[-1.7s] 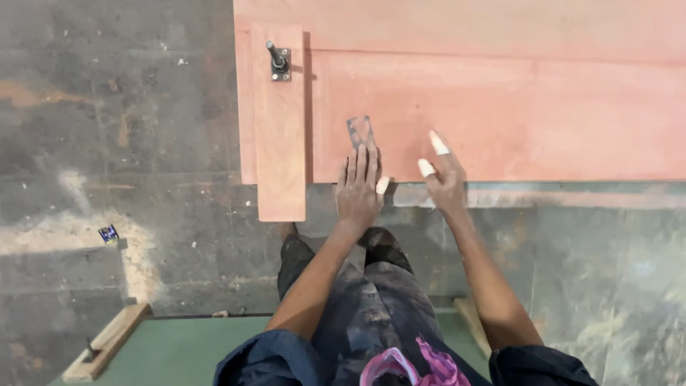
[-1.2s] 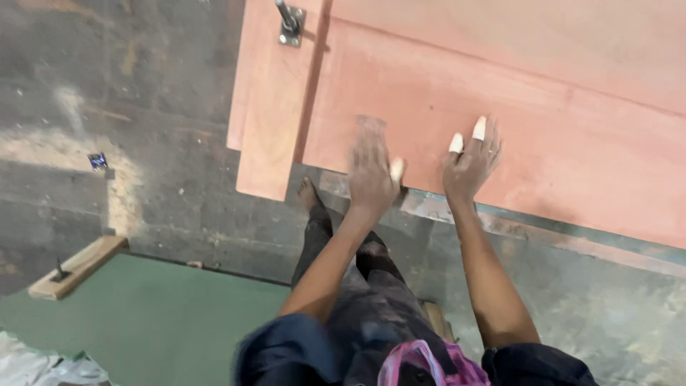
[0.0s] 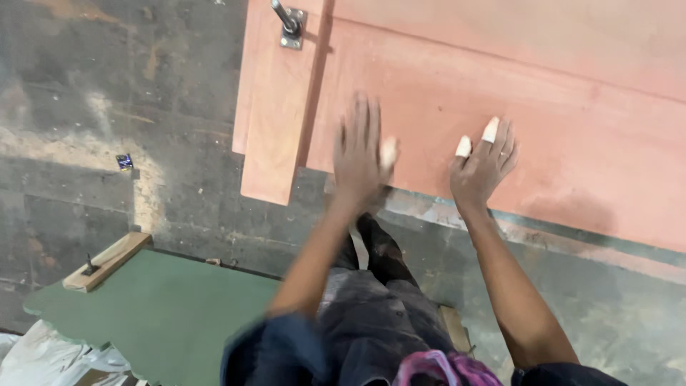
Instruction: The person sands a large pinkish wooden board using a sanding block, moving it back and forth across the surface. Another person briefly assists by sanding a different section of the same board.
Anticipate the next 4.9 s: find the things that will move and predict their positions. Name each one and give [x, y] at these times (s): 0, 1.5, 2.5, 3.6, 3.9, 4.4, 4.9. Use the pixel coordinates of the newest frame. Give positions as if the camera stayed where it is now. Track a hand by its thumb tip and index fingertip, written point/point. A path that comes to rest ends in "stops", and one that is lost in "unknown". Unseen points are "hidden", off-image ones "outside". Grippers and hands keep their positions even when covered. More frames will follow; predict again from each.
left hand: [392, 142]/[368, 100] [443, 101]/[428, 58] [460, 138]/[452, 97] [468, 174]/[457, 137] [473, 183]/[460, 143] [480, 181]/[464, 142] [514, 127]/[499, 85]
right hand: [463, 144]/[492, 124] [468, 138]/[499, 118] [482, 142]/[504, 117] [523, 162]/[553, 141] [522, 161]/[552, 141] [517, 167]/[544, 145] [517, 168]/[542, 146]

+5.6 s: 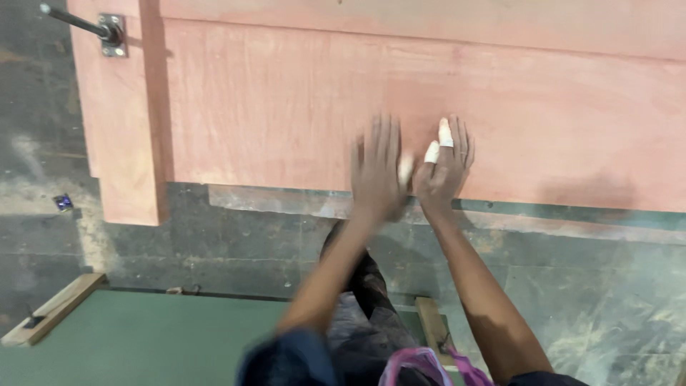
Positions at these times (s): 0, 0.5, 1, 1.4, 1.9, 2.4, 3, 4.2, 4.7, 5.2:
small grey sandpaper block: hidden hidden hidden hidden hidden hidden [488, 140] [354, 151] [314, 153] hidden
left hand: [410, 153]/[391, 118] [422, 102]/[397, 65] [435, 148]/[409, 114] [454, 134]/[428, 96] [475, 157]/[451, 114] [487, 80]/[461, 33] [512, 151]/[499, 110] [395, 171]/[352, 139] [336, 181]/[312, 145] [194, 146]/[156, 119]
right hand: [439, 137]/[448, 112] [479, 146]/[502, 120] [487, 131]/[507, 105] [496, 129]/[518, 101] [500, 136]/[523, 108] [546, 113]/[578, 84] [564, 100]/[598, 69] [558, 97]/[588, 64] [554, 109]/[585, 77] [539, 134]/[568, 105]

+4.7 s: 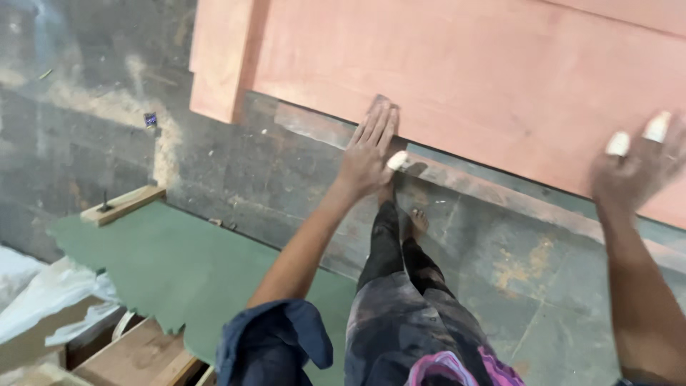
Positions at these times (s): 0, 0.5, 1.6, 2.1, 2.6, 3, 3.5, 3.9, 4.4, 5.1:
small grey sandpaper block: [381, 110] hidden hidden [455, 24] [531, 74] [451, 53] [396, 63] [351, 71] [294, 81] [447, 120]
left hand: [391, 144]/[381, 102] [277, 75]/[254, 40] [362, 10]/outside [498, 58]/[473, 21] [583, 104]/[574, 64] [484, 69]/[453, 42] [496, 95]/[468, 60] [418, 105]/[387, 76] [340, 94]/[305, 70] [468, 153]/[457, 115]
right hand: [629, 138]/[671, 114] [605, 158]/[644, 137] [617, 169]/[657, 151] [604, 168]/[645, 148] [621, 116]/[644, 90] [637, 129]/[661, 109] [601, 125]/[624, 101] [621, 137]/[635, 120] [579, 156]/[590, 140] [531, 160]/[540, 146]

